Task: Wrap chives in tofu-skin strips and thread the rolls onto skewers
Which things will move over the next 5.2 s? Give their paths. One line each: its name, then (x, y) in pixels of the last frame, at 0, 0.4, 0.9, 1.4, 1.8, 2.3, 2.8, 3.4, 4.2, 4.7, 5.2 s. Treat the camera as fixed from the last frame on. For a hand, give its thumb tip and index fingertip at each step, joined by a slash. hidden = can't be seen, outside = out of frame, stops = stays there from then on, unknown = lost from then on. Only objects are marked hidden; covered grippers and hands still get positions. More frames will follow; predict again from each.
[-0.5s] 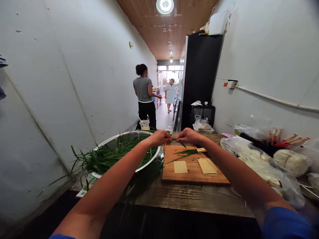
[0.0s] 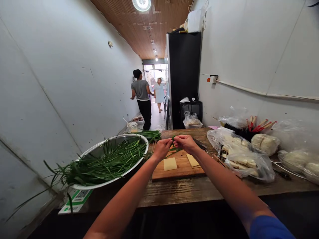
small bunch of green chives: (173, 141) (171, 142) (169, 144) (169, 157) (170, 164) (173, 164) (173, 164) (173, 166) hidden hidden hidden
left hand: (173, 141)/(176, 142) (170, 143)/(172, 147) (168, 146)/(167, 152) (169, 158)/(170, 159) (170, 165)/(172, 166) (170, 164)/(172, 166) (171, 165)/(173, 167) (172, 170)/(171, 170) (169, 165)/(171, 166) (167, 163)/(170, 164) (170, 167)/(171, 167)
right hand: (174, 138)/(174, 139) (172, 140)/(173, 141) (172, 145)/(171, 140) (171, 158)/(170, 160) (172, 163)/(173, 166) (179, 161)/(177, 161) (176, 164)/(177, 167) (176, 166)/(177, 167) (175, 164)/(176, 167) (176, 164)/(176, 166) (176, 163)/(178, 166)

